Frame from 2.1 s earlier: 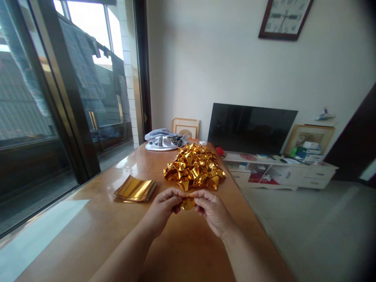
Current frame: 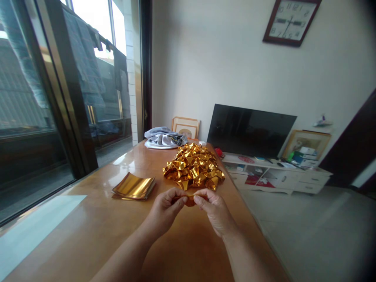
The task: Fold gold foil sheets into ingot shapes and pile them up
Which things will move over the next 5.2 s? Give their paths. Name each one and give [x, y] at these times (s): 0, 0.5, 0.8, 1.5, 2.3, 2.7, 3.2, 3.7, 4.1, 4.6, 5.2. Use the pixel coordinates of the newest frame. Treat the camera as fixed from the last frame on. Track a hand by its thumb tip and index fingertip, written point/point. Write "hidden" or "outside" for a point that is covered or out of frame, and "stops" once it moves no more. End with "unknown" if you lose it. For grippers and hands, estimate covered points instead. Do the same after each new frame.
left hand: [188, 199]/[190, 202] [191, 201]/[191, 204] [189, 199]/[190, 205] [189, 199]/[189, 205] [188, 198]/[187, 200] [186, 199]/[189, 201] [178, 193]/[187, 194] [190, 201]/[189, 206] [188, 198]/[187, 203] [186, 195]/[186, 200] [181, 192]/[183, 190]
right hand: [196, 197]/[194, 199] [194, 199]/[192, 201] [196, 197]/[195, 198] [199, 194]/[194, 197] [199, 195]/[195, 197] [201, 195]/[197, 197] [203, 194]/[200, 196] [195, 197]/[193, 202] [200, 193]/[196, 197] [204, 191]/[200, 195] [206, 190]/[204, 193]

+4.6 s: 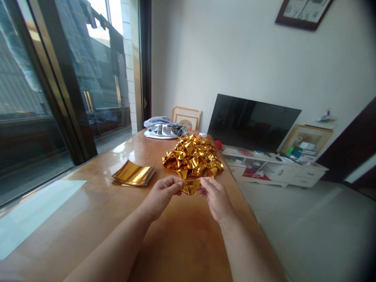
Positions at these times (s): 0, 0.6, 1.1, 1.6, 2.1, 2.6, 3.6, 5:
folded gold foil sheet: [190, 186] [189, 184] [186, 193] [189, 193] [187, 194] [184, 191] outside hidden
left hand: [185, 183]/[185, 188] [180, 180]/[182, 178] [186, 189]/[185, 186] [182, 181]/[182, 188] [183, 184]/[181, 191] [179, 182]/[176, 187] outside unknown
right hand: [203, 180]/[199, 184] [205, 179]/[202, 182] [190, 190]/[190, 188] [193, 186]/[191, 191] [191, 188]/[189, 193] [196, 181]/[194, 186] outside unknown

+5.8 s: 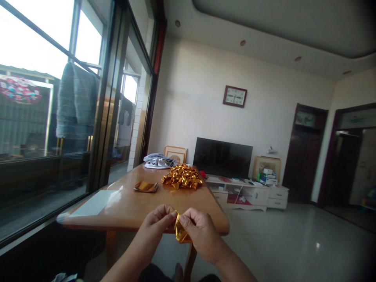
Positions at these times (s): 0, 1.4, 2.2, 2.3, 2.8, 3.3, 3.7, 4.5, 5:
folded gold foil sheet: [181, 230] [170, 221] [183, 237] [183, 236] [184, 235] [184, 231] [184, 230] [185, 237] [184, 236]
left hand: [177, 213]/[176, 221] [164, 206]/[161, 216] [179, 217]/[178, 223] [178, 217]/[178, 223] [178, 216]/[178, 218] [181, 219]/[182, 220] [182, 218]/[181, 221] [183, 219]/[181, 225] [183, 216]/[179, 226]
right hand: [182, 217]/[183, 228] [181, 226]/[177, 223] [182, 221]/[182, 228] [182, 222]/[183, 228] [182, 219]/[184, 226] [185, 216]/[186, 223] [186, 217]/[186, 224] [185, 219]/[186, 228] [184, 220]/[188, 231]

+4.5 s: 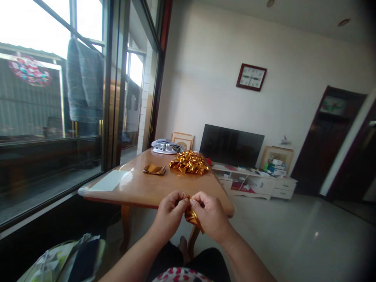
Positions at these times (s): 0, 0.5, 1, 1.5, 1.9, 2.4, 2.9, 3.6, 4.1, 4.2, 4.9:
folded gold foil sheet: [192, 216] [191, 215] [189, 214] [191, 214] [190, 215] [190, 214] [189, 209] [185, 202] stops
left hand: [190, 200]/[188, 205] [190, 198]/[186, 206] [189, 196]/[188, 205] [188, 193]/[188, 204] [190, 196]/[189, 204] [190, 194]/[188, 202] [188, 192]/[188, 198] [182, 189]/[182, 194] [181, 189]/[183, 193] [181, 189]/[184, 193] [176, 185]/[182, 188]

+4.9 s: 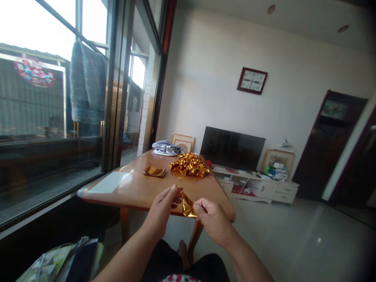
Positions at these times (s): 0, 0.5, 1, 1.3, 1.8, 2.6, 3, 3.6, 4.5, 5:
folded gold foil sheet: [187, 206] [186, 202] [191, 212] [192, 218] [191, 221] [188, 206] [188, 206] [190, 211] [193, 217] [193, 216]
left hand: [177, 188]/[184, 191] [182, 191]/[180, 198] [191, 204]/[191, 199] [194, 214]/[194, 220] [194, 212]/[193, 220] [190, 199]/[187, 206] [190, 199]/[188, 206] [193, 201]/[190, 209] [198, 204]/[195, 214] [197, 203]/[193, 214]
right hand: [196, 205]/[195, 214] [199, 202]/[198, 211] [201, 209]/[203, 219] [199, 214]/[201, 223] [201, 210]/[203, 217] [201, 200]/[199, 204] [197, 201]/[194, 204] [197, 201]/[195, 206] [200, 201]/[202, 211] [202, 198]/[202, 209]

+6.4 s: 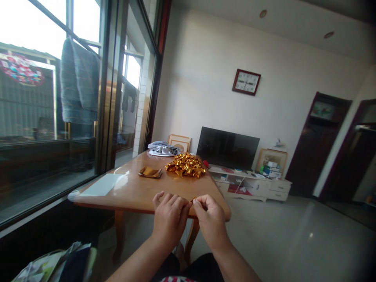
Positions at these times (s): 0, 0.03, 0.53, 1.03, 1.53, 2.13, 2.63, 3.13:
folded gold foil sheet: [192, 204] [192, 204] [191, 210] [188, 213] [188, 216] [192, 210] [190, 213] [189, 207]
left hand: [188, 205]/[187, 210] [188, 204]/[187, 210] [191, 204]/[188, 214] [189, 203]/[188, 213] [191, 204]/[192, 215] [188, 203]/[187, 213] [188, 204]/[185, 214] [182, 198]/[183, 210]
right hand: [195, 200]/[195, 206] [195, 201]/[195, 205] [198, 198]/[198, 201] [195, 199]/[195, 205] [195, 200]/[195, 208] [203, 198]/[202, 207] [195, 200]/[195, 209] [199, 198]/[199, 208]

